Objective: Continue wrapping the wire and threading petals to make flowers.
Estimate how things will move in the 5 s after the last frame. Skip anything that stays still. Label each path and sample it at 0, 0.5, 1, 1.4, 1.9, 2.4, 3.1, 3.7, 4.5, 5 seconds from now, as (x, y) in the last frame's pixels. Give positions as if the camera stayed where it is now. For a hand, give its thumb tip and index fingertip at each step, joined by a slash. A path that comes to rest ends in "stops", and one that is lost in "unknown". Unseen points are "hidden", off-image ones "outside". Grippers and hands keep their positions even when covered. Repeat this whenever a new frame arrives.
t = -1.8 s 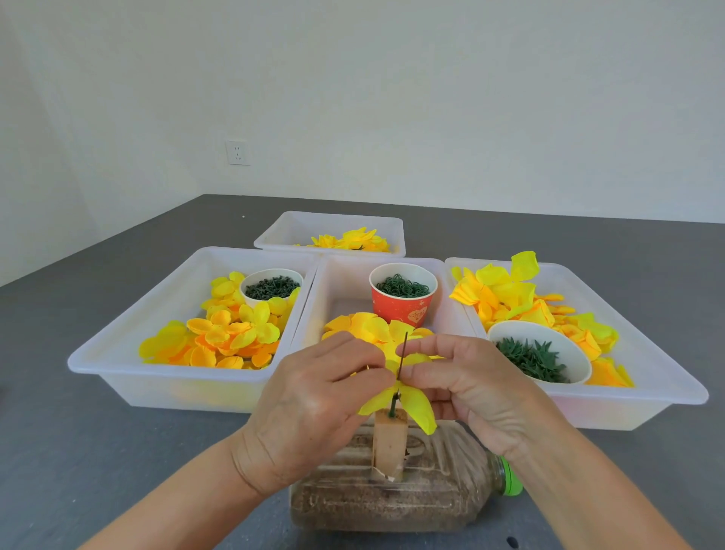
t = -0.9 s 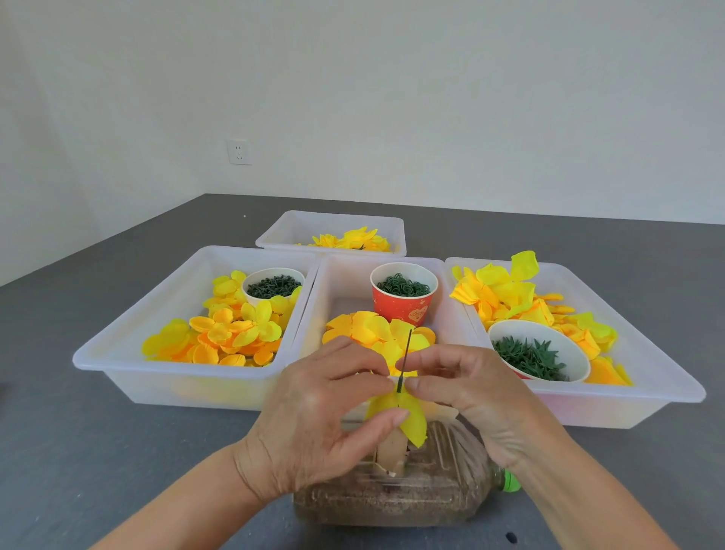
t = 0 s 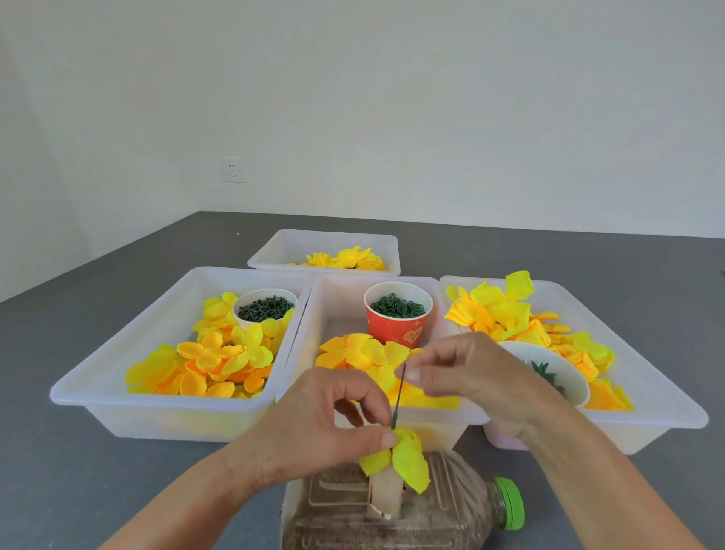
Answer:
small yellow fabric petal piece: (398, 454) (393, 436) (392, 451) stops
small green plastic flower cap: hidden hidden hidden hidden (391, 293) (385, 308) (404, 335) (419, 354) (405, 366) (405, 375)
left hand: (397, 435)/(390, 429) (405, 397)/(411, 395) (395, 358)/(398, 357) (384, 349)/(390, 354) (377, 302)/(382, 299) (380, 309)/(377, 314) (399, 350)/(402, 340) (413, 373)/(416, 367) (414, 391)/(406, 357) (412, 394)/(407, 360)
right hand: (397, 381)/(400, 380) (402, 299)/(400, 300) (402, 296)/(400, 295) (413, 293)/(404, 289) (395, 290)/(394, 276) (388, 304)/(382, 291) (412, 338)/(408, 319) (412, 368)/(413, 343) (407, 379)/(400, 359) (405, 383)/(400, 369)

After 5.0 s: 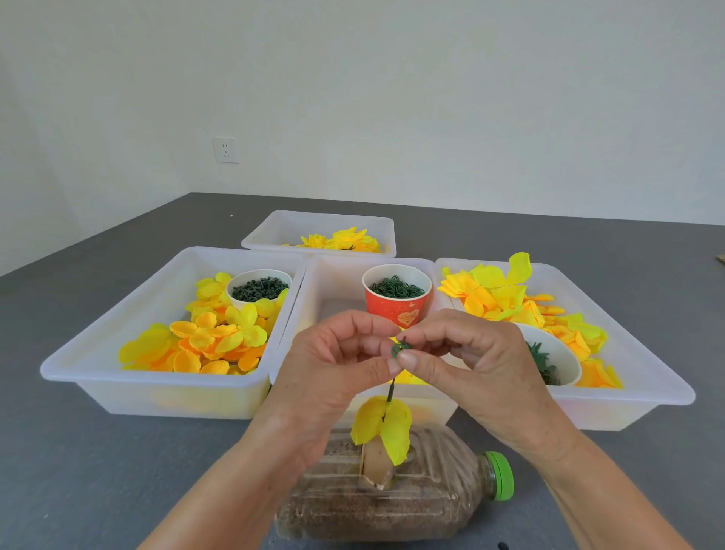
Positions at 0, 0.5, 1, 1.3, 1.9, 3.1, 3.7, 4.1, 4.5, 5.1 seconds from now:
small green plastic flower cap: (400, 349) (394, 361) (390, 387) (390, 387) (387, 391) (388, 407) (388, 407) (389, 415) (391, 410) (387, 408)
left hand: (406, 368)/(401, 335) (388, 365)/(399, 352) (385, 392)/(393, 381) (388, 386)/(394, 379) (385, 396)/(380, 383) (389, 398)/(388, 404) (383, 415)/(388, 394) (395, 402)/(391, 406) (395, 402)/(389, 408) (358, 369)/(369, 368)
right hand: (399, 357)/(395, 343) (391, 376)/(393, 366) (386, 403)/(389, 393) (385, 400)/(385, 390) (382, 401)/(381, 397) (382, 408)/(389, 409) (391, 421)/(391, 404) (387, 414)/(392, 411) (388, 412)/(393, 415) (386, 369)/(369, 342)

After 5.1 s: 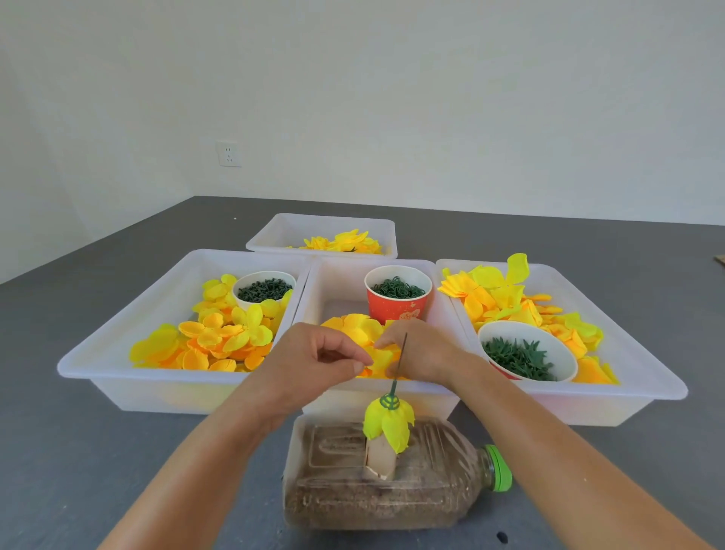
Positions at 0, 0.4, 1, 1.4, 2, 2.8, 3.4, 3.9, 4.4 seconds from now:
yellow four-lobed fabric petal piece: hidden (392, 353) (403, 301) (396, 314) (406, 270) (416, 278) (408, 329) (403, 338) (401, 346)
left hand: (361, 365)/(372, 364) (363, 356)/(372, 355) (370, 311)/(369, 303) (383, 313)/(378, 305) (393, 268)/(394, 247) (413, 278)/(410, 261) (404, 330)/(404, 310) (399, 338)/(409, 320) (396, 341)/(405, 329)
right hand: (387, 367)/(371, 341) (389, 354)/(379, 346) (406, 303)/(407, 296) (400, 314)/(395, 303) (413, 271)/(402, 256) (422, 283)/(400, 270) (401, 330)/(394, 318) (400, 341)/(393, 325) (396, 350)/(387, 325)

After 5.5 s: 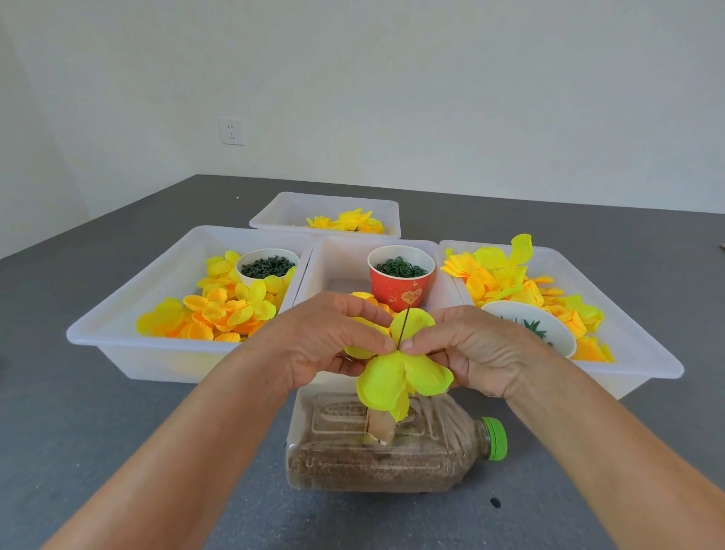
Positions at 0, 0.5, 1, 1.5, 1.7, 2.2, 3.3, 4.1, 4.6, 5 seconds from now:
yellow four-lobed fabric petal piece: (398, 355) (399, 356) (397, 357) (394, 365) (394, 367) (394, 370) (396, 380) stops
yellow four-lobed fabric petal piece: hidden hidden hidden hidden hidden hidden hidden (403, 311) (396, 319) (397, 326)
left hand: (394, 348)/(398, 326) (393, 359)/(402, 330) (392, 355)/(400, 329) (388, 361)/(395, 335) (388, 365)/(394, 340) (387, 367)/(397, 344) (407, 370)/(399, 365) stops
right hand: (403, 361)/(384, 344) (398, 359)/(384, 344) (395, 356)/(380, 343) (392, 364)/(379, 347) (392, 367)/(380, 350) (394, 373)/(380, 352) (403, 311)/(403, 300) (396, 298)/(399, 292) (418, 315)/(397, 312) (384, 345)/(391, 313)

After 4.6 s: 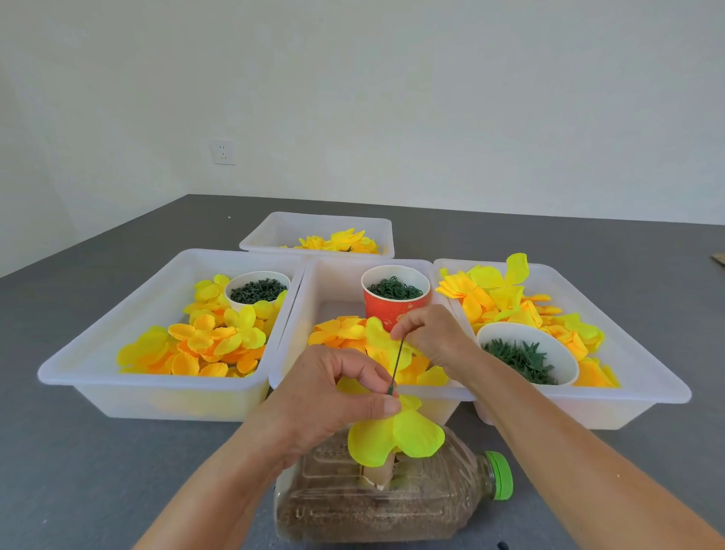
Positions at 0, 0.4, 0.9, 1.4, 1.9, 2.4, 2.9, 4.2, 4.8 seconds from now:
yellow four-lobed fabric petal piece: (392, 423) (391, 424) (392, 423) (392, 423) (392, 425) (393, 425) (392, 425) (391, 427) (387, 442)
yellow four-lobed fabric petal piece: (391, 345) (393, 352) (400, 324) (393, 322) (409, 321) (459, 273) (404, 337) (399, 352) (394, 381)
right hand: (414, 340)/(392, 337) (380, 373)/(386, 338) (407, 303)/(406, 324) (411, 315)/(398, 306) (418, 320)/(412, 305) (463, 267)/(444, 256) (409, 337)/(396, 312) (387, 345)/(384, 329) (388, 382)/(380, 355)

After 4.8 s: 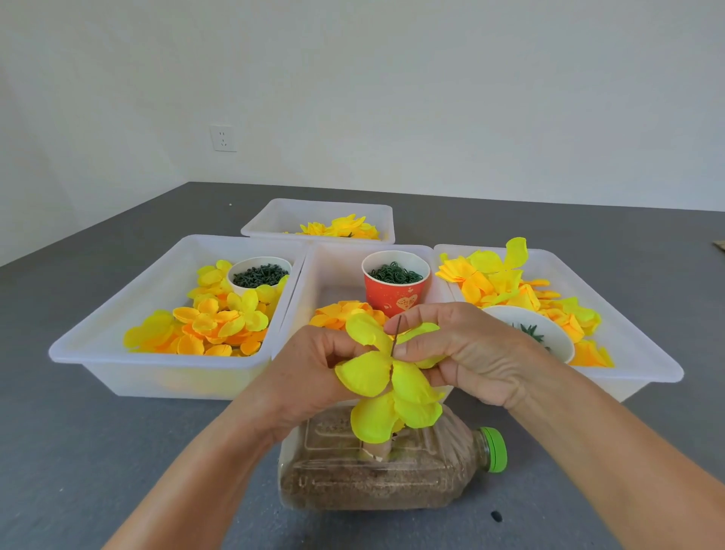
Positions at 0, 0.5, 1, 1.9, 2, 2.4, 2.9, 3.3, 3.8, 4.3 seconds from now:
yellow four-lobed fabric petal piece: (385, 414) (375, 418) (372, 417) (365, 423) stops
yellow four-lobed fabric petal piece: (392, 358) (389, 368) (389, 368) (387, 372) (386, 372) (386, 373) (386, 378) stops
left hand: (398, 390)/(397, 378) (386, 388)/(396, 369) (376, 388)/(392, 368) (388, 351)/(368, 359) (389, 369)/(365, 354) (384, 361)/(362, 359) (375, 373)/(374, 371) (375, 371)/(360, 381) (376, 362)/(338, 384) (383, 357)/(327, 389)
right hand: (387, 360)/(378, 333) (387, 373)/(377, 341) (387, 375)/(381, 343) (386, 385)/(383, 349) (386, 385)/(383, 349) (383, 386)/(381, 352) (387, 382)/(383, 357) (386, 383)/(386, 364) (385, 380)/(384, 357) (387, 383)/(377, 361)

